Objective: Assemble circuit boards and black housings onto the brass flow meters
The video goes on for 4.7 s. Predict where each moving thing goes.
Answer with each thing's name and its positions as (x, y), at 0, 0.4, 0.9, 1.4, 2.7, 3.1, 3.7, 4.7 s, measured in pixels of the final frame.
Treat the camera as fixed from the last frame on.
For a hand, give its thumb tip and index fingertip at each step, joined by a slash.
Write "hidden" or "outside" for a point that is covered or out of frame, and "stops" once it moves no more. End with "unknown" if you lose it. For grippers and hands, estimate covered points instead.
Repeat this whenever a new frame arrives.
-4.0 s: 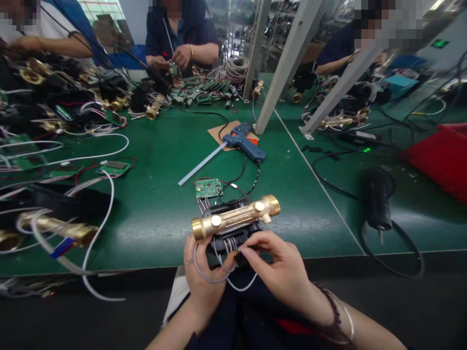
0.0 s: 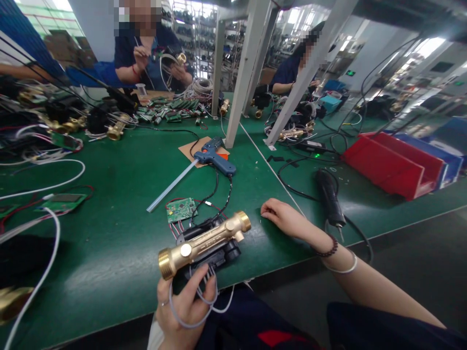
brass flow meter with black housing and circuit board: (206, 249) (209, 247) (200, 250) (199, 246) (216, 245) (210, 248) (211, 244) (212, 245)
black electric screwdriver: (331, 197) (331, 197) (331, 197) (331, 194) hidden (210, 254) (287, 198) (276, 215)
left hand: (204, 271)/(202, 268) (207, 274)/(202, 270) (197, 273)/(211, 275) (198, 271)/(212, 272) (207, 278)/(206, 273) (206, 279)/(207, 270) (204, 279)/(206, 267) (207, 289)/(200, 281)
right hand: (264, 213)/(263, 216) (225, 270)/(219, 275) (216, 271)/(209, 264) (320, 195)/(323, 188) unknown

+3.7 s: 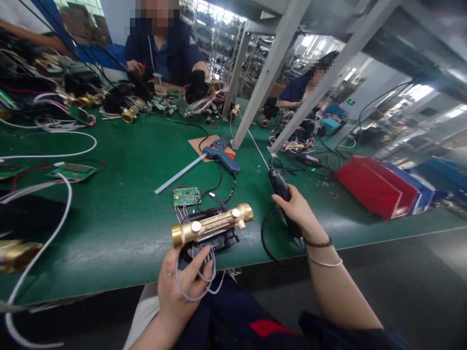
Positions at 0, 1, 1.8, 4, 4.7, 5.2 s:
black electric screwdriver: (285, 199) (278, 207) (278, 207) (270, 228) hidden hidden
left hand: (203, 258)/(206, 248) (205, 267)/(200, 259) (205, 266)/(199, 258) (206, 266)/(203, 258) (174, 280)/(190, 268) (155, 308)/(173, 296)
right hand: (276, 193)/(281, 186) (212, 250)/(210, 257) (208, 252)/(204, 253) (222, 228)/(234, 215) unknown

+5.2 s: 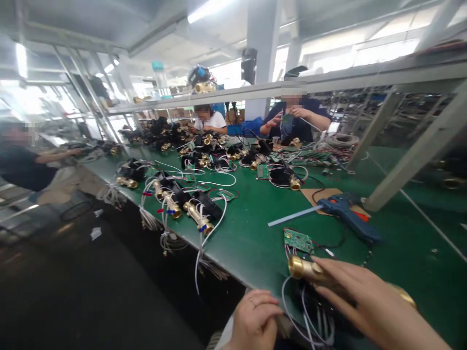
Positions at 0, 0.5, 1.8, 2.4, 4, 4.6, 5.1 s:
brass flow meter with black housing and circuit board: (332, 282) (291, 281) (251, 229) (211, 203) (205, 208) stops
brass flow meter with black housing and circuit board: (282, 177) (282, 177) (282, 177) (282, 177) (281, 219) (299, 283) (306, 281)
brass flow meter with black housing and blue-tagged cable: (202, 212) (202, 212) (201, 215) (181, 195) stops
left hand: (265, 314)/(283, 316) (259, 281)/(280, 293) (207, 227)/(203, 212) (192, 208)/(191, 196) (255, 229)/(253, 225) (293, 248)/(292, 232) (306, 288)/(303, 266)
right hand: (328, 282)/(321, 259) (316, 260)/(307, 252) (259, 213)/(254, 213) (220, 187)/(219, 189) (288, 221)/(286, 220) (336, 281)/(339, 272) (338, 254)/(321, 267)

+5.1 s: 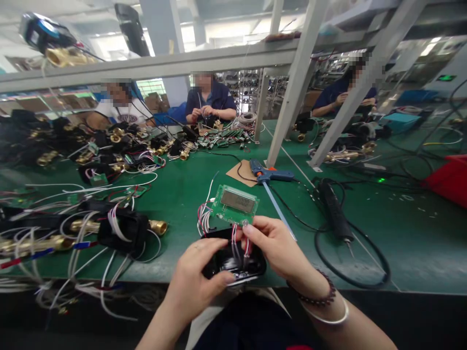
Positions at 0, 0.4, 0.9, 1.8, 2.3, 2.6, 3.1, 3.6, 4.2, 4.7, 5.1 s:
brass flow meter with black housing and circuit board: (232, 258) (231, 255) (234, 253) (370, 275) (315, 241) (295, 258) (235, 252) (235, 242) stops
left hand: (231, 266)/(228, 245) (243, 278)/(249, 266) (210, 238)/(209, 234) (290, 320)/(294, 289) (233, 223)/(241, 222) (218, 206)/(224, 207) (213, 208)/(221, 208) (208, 262)/(212, 230) (236, 265)/(224, 234) (233, 267)/(228, 241) (232, 264)/(229, 242)
right hand: (241, 228)/(236, 242) (252, 229)/(240, 248) (245, 268)/(233, 248) unknown

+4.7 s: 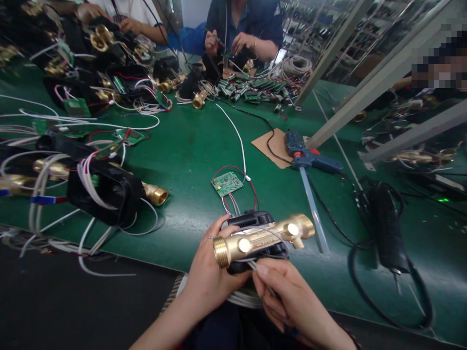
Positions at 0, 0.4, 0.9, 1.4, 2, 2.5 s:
left hand: (245, 265)/(246, 235) (245, 263)/(248, 238) (239, 264)/(246, 232) (245, 265)/(229, 217) (244, 265)/(227, 221) (244, 266)/(228, 221)
right hand: (254, 261)/(259, 294) (262, 283)/(264, 315) (250, 286)/(256, 317) (282, 272)/(269, 260) (260, 268)/(244, 270) (266, 282)/(249, 279)

